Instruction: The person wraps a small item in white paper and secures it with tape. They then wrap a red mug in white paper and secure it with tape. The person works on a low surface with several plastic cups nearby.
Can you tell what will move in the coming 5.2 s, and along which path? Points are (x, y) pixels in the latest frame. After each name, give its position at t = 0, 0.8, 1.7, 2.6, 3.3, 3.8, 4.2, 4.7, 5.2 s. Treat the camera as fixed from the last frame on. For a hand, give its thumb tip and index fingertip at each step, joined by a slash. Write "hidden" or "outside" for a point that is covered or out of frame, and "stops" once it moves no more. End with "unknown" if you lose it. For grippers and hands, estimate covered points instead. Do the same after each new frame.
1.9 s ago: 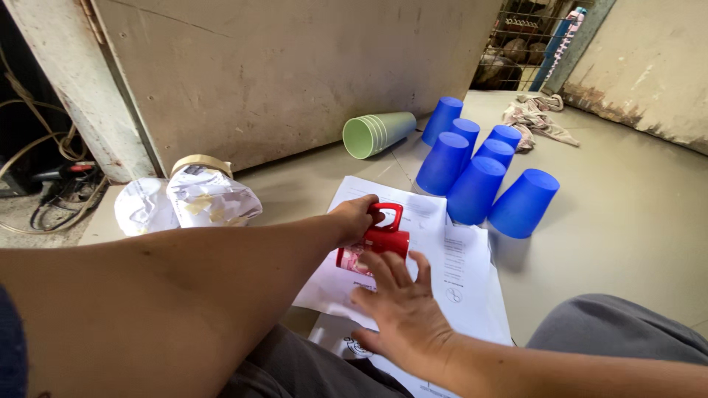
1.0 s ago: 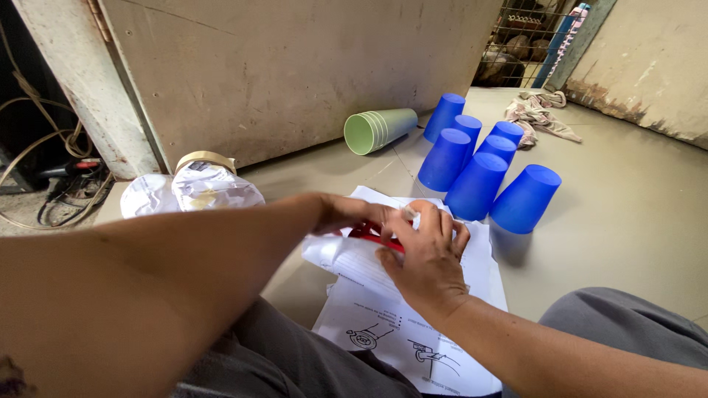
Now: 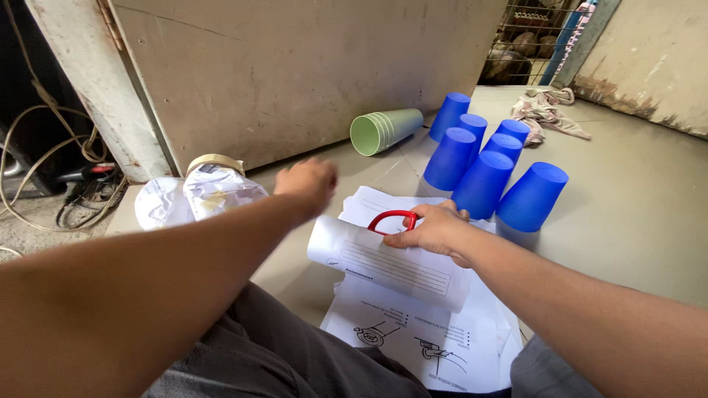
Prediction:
red mug: (393, 227) (403, 219) (404, 216) (396, 215) hidden hidden hidden hidden hidden
white printed wrapping sheet: (389, 261) (418, 252) (421, 248) stops
small piece of masking tape: hidden hidden hidden (414, 183) (409, 184) (412, 174) (404, 199) (404, 208) hidden
left hand: (331, 190)/(332, 185) (395, 288)/(400, 224) (388, 273)/(401, 224) (393, 275)/(403, 228) (397, 269)/(398, 221) (397, 275)/(401, 224) (399, 276)/(390, 221) (397, 275)/(390, 222) (398, 276)/(405, 215)
right hand: (389, 246)/(410, 229) (426, 206)/(428, 201) (414, 212)/(414, 198) (415, 222)/(411, 217) (403, 209)/(398, 210) (415, 169)/(406, 158) (407, 200)/(387, 177) (406, 212)/(387, 183) (405, 214)/(390, 185)

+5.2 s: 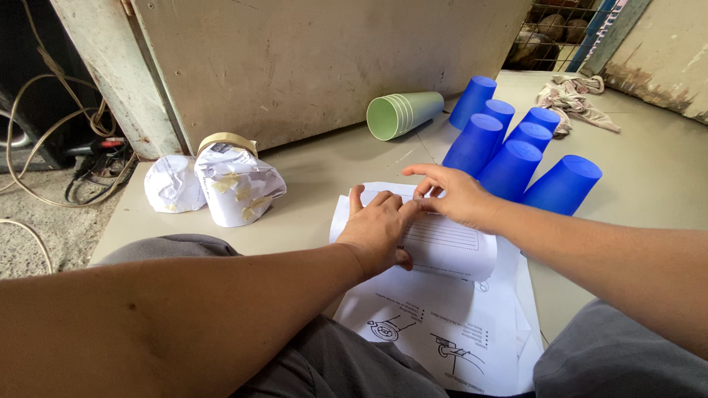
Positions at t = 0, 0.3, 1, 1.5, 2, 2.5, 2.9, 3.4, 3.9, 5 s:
white printed wrapping sheet: (429, 240) (429, 239) (435, 240) (442, 244) (442, 246) (453, 244) (452, 244) (428, 239) (418, 236) (420, 237)
left hand: (408, 271)/(419, 208) (408, 270)/(413, 217) (404, 272)/(419, 222) (408, 273)/(417, 225) (421, 271)/(414, 229) (425, 269)/(445, 223) (424, 273)/(415, 219) (424, 266)/(415, 194) (409, 246)/(413, 209) (385, 254)/(405, 211)
right hand: (419, 206)/(405, 175) (418, 205)/(408, 163) (415, 211)/(423, 171) (490, 197)/(487, 184) (498, 222)/(488, 227) (483, 206)/(485, 199) (451, 194)/(459, 195) (423, 207)/(424, 214) (413, 241)/(409, 232) (338, 144)/(331, 143)

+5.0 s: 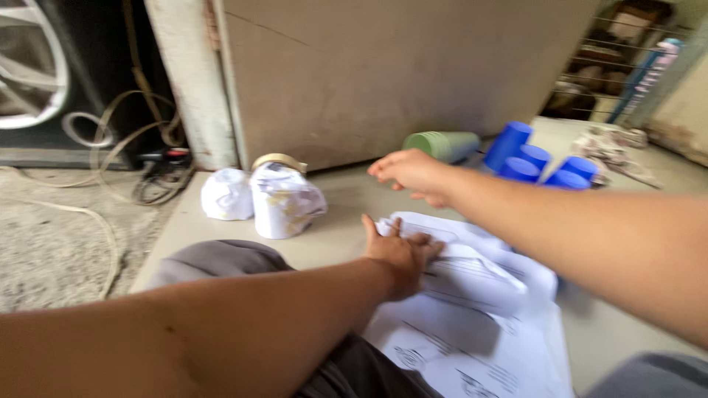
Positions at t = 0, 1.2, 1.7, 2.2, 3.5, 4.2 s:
white printed wrapping sheet: (459, 271) (481, 273) stops
masking tape roll: (279, 164) (475, 223) (529, 168) (545, 153) (436, 191) (432, 234)
small piece of masking tape: hidden hidden hidden hidden (524, 162) (540, 193)
left hand: (419, 284)/(441, 244) (438, 220)/(432, 224) (534, 175)/(513, 186) (552, 154)/(525, 170) (467, 224)/(458, 194) (462, 272)/(451, 249)
right hand: (380, 174)/(373, 173) (504, 239)/(498, 229) (545, 177)/(540, 156) (551, 149)/(555, 147) (502, 223)/(527, 168) (489, 223)/(547, 198)

